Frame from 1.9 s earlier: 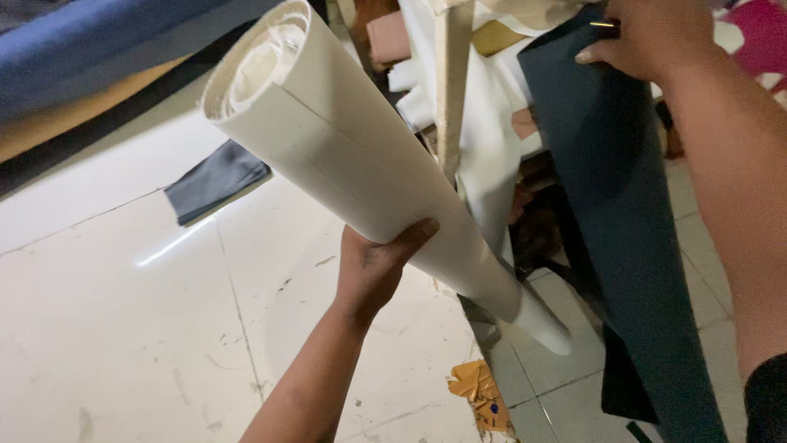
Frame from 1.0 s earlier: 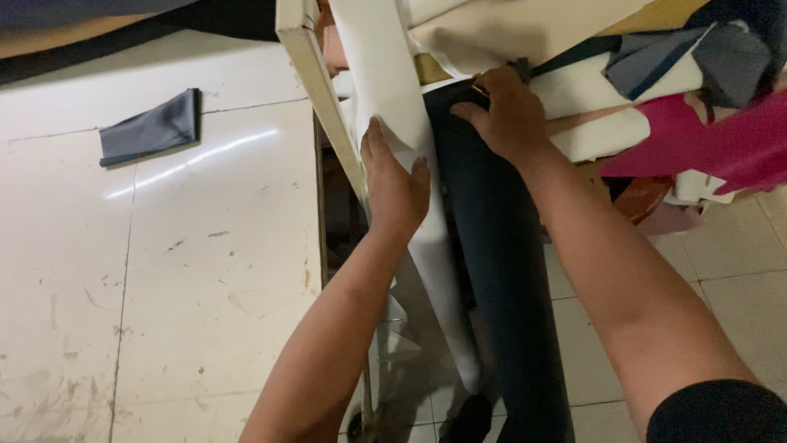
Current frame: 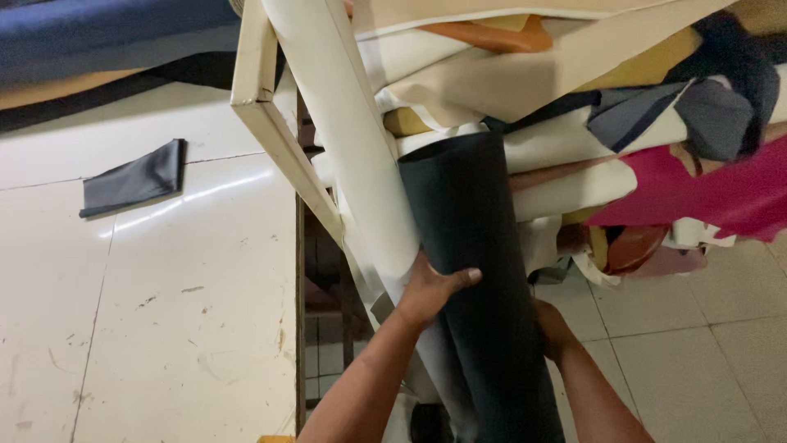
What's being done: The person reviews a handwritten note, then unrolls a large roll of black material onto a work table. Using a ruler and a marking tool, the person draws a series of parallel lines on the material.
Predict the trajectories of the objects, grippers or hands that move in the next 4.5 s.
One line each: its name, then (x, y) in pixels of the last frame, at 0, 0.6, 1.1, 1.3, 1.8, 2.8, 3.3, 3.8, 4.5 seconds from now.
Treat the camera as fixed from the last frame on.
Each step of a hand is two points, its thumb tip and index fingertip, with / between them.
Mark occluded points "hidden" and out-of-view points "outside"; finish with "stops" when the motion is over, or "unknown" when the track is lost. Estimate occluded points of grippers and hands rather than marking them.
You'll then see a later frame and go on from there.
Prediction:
roll of black leather with teal backing: (482, 295) (556, 325) (560, 362) (503, 381) (327, 396) (393, 411) (404, 412) outside (339, 397)
left hand: (478, 274)/(450, 232) outside/(506, 314) outside/(563, 439) outside outside outside unknown
right hand: (518, 298)/(508, 301) (524, 337)/(521, 344) (509, 346)/(509, 357) (484, 334)/(487, 346) (411, 292)/(429, 309) (556, 276)/(567, 276) (597, 394)/(578, 384) (546, 384)/(528, 374) unknown

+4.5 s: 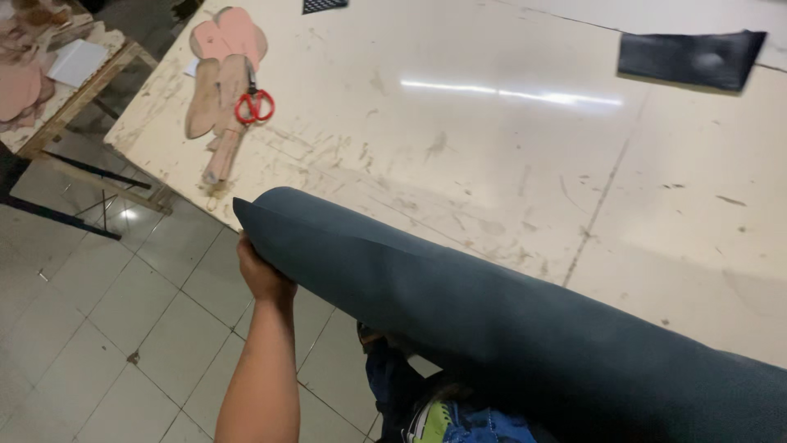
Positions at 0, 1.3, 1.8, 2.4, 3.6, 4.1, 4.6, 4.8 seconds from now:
roll of black leather with teal backing: (529, 338) (405, 249) (458, 177) (440, 113) (467, 28) (464, 42) (470, 56) (496, 41)
red-handled scissors: (253, 100) (253, 100) (253, 100) (253, 100) (253, 100) (253, 100) (253, 100) (313, 133)
thin gold marking pen: hidden hidden (685, 275) (615, 141) (644, 22) (603, 52) (555, 89) (533, 105)
left hand: (239, 233)/(263, 215) (196, 170)/(233, 173) (406, 210)/(416, 144) (399, 250)/(401, 213) (301, 268)/(275, 246) (301, 254)/(294, 238) (330, 162)/(325, 149) (375, 194)/(362, 170)

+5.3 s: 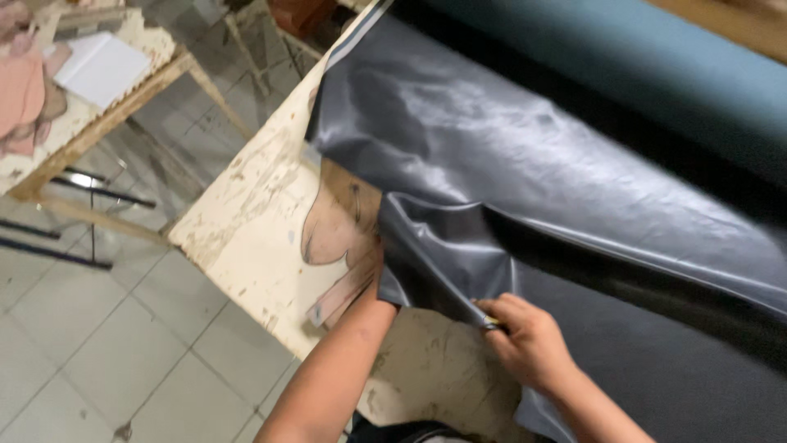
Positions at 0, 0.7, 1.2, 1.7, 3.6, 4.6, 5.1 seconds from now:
roll of black leather with teal backing: (603, 105) (603, 108) (603, 108) (603, 108) (597, 217) (651, 270) (614, 188)
red-handled scissors: (375, 226) (283, 227) (482, 103) (513, 81) stops
brown cardboard insole templates: (341, 219) (341, 219) (341, 219) (341, 219) (344, 180) (414, 271) (417, 219)
bundle of cardboard strip templates: (342, 295) (342, 295) (342, 295) (342, 295) (342, 295) (381, 309) (425, 239)
thin gold marking pen: (492, 322) (432, 348) (522, 297) hidden hidden hidden hidden
left hand: (445, 257)/(424, 213) (321, 260)/(272, 233) (511, 134)/(467, 115) (474, 141)/(447, 102) (342, 205)/(323, 192) (667, 244)/(690, 218) (632, 284)/(652, 270)
right hand: (490, 324)/(481, 302) (426, 355)/(427, 327) (506, 308)/(529, 270) (494, 337)/(534, 314) (671, 440)/(684, 441) (434, 280)/(485, 288) (442, 222)/(476, 207)

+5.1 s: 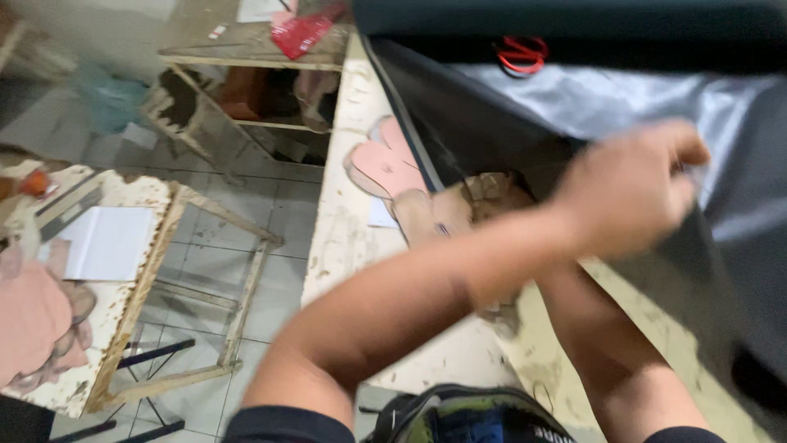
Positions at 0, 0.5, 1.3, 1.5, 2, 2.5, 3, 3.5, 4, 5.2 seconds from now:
roll of black leather with teal backing: (639, 105) (445, 130) stops
pink insole templates: (384, 160) (384, 160) (331, 248) (334, 258) (332, 252) (322, 273) (225, 299) (248, 229) (252, 244) (235, 247)
brown cardboard insole templates: (437, 219) (466, 282) (446, 349) (447, 347) (430, 311) (484, 221) (402, 250) (296, 263) (228, 271) (220, 287)
bundle of cardboard strip templates: (494, 234) (526, 267) (497, 311) (494, 316) (487, 300) (554, 211) (475, 223) (377, 223) (313, 251) (334, 261)
pale tan insole templates: hidden hidden hidden hidden hidden hidden hidden (492, 227) (522, 271) (368, 271)
thin gold marking pen: hidden hidden hidden hidden hidden hidden (481, 200) (402, 185) hidden hidden
left hand: (695, 178)/(702, 158) (460, 255)/(460, 234) (386, 289)/(383, 292) (384, 297)/(386, 299) (375, 282)/(376, 260) (367, 241)/(397, 233) (400, 253)/(430, 231) (329, 269)/(347, 256) (262, 298)/(279, 279) (280, 307)/(300, 286)
right hand: (463, 210)/(483, 181) (457, 223)/(466, 212) (446, 297)/(453, 242) (476, 303)/(496, 251) (474, 300)/(489, 286) (550, 209)/(549, 194) (454, 213)/(474, 206) (391, 196)/(394, 188) (536, 275)/(590, 243) (395, 248)/(393, 251)

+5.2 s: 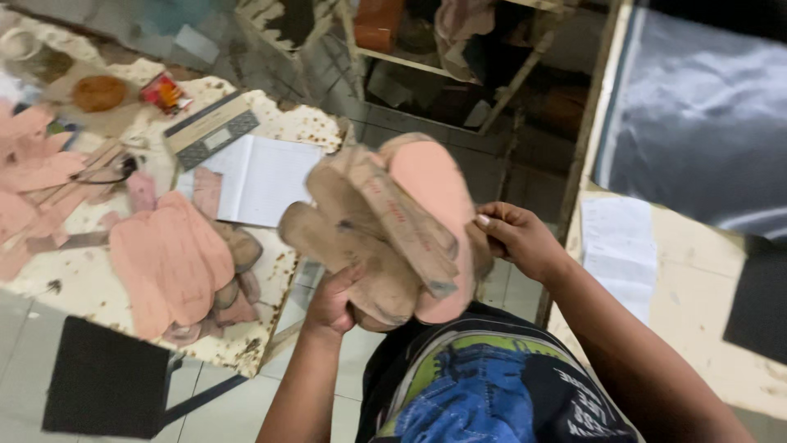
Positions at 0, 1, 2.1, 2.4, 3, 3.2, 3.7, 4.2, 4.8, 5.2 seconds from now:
roll of black leather with teal backing: (707, 123) (707, 123) (707, 123) (707, 123) (707, 123) (707, 123) (707, 123) outside (785, 195) (772, 182)
pink insole templates: (433, 209) (298, 226) (308, 211) (276, 219) (263, 243) stops
brown cardboard insole templates: (348, 244) (251, 294) (272, 271) (240, 257) (247, 249) stops
bundle of cardboard strip templates: (400, 221) (266, 252) (275, 222) (380, 177) (562, 280) (628, 323) (626, 240) (636, 252) stops
pale tan insole templates: (473, 240) (362, 225) hidden hidden hidden hidden hidden hidden hidden hidden
white paper note: (619, 252) (489, 219) (261, 168) stops
left hand: (357, 265)/(369, 244) (291, 311)/(286, 290) (338, 279)/(330, 265) (288, 263)/(271, 260) (403, 230)/(410, 226) (519, 286)/(529, 288) (463, 195)/(447, 167) (464, 233)/(431, 211) (432, 215)/(417, 210) (415, 209)/(405, 207)
right hand: (484, 217)/(475, 219) (502, 202)/(514, 194) (377, 233)/(371, 196) (443, 214)/(450, 204) (519, 322)/(523, 309) (508, 323)/(513, 307) (665, 321)/(675, 313) (701, 357)/(725, 360) (626, 386)/(620, 386) (637, 386)/(630, 391)

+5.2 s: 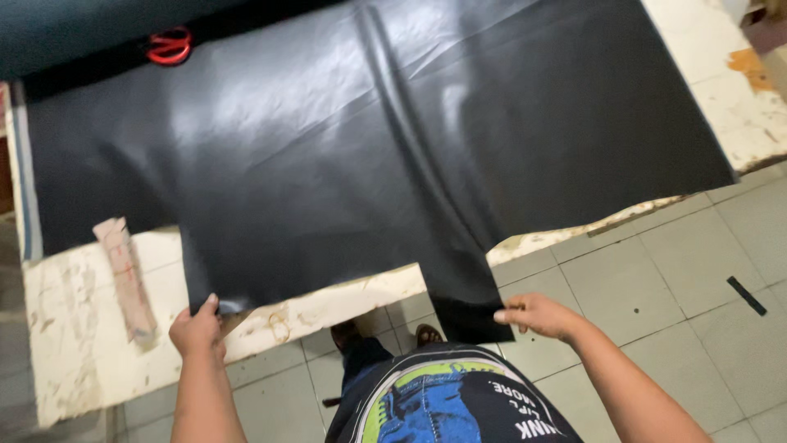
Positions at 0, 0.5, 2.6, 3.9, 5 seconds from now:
roll of black leather with teal backing: (369, 117) (361, 101) (352, 111) stops
bundle of cardboard strip templates: (124, 278) (124, 278) (124, 278) (124, 278) (169, 270)
thin gold marking pen: hidden hidden hidden (434, 161) (413, 289)
left hand: (215, 287)/(210, 290) (220, 311)/(225, 311) (543, 235)/(519, 192) (365, 334)/(347, 324) (298, 294)/(266, 285)
right hand: (502, 309)/(509, 315) (561, 151)/(567, 148) (535, 14)/outside (423, 170)/(422, 152) (411, 292)/(402, 264)

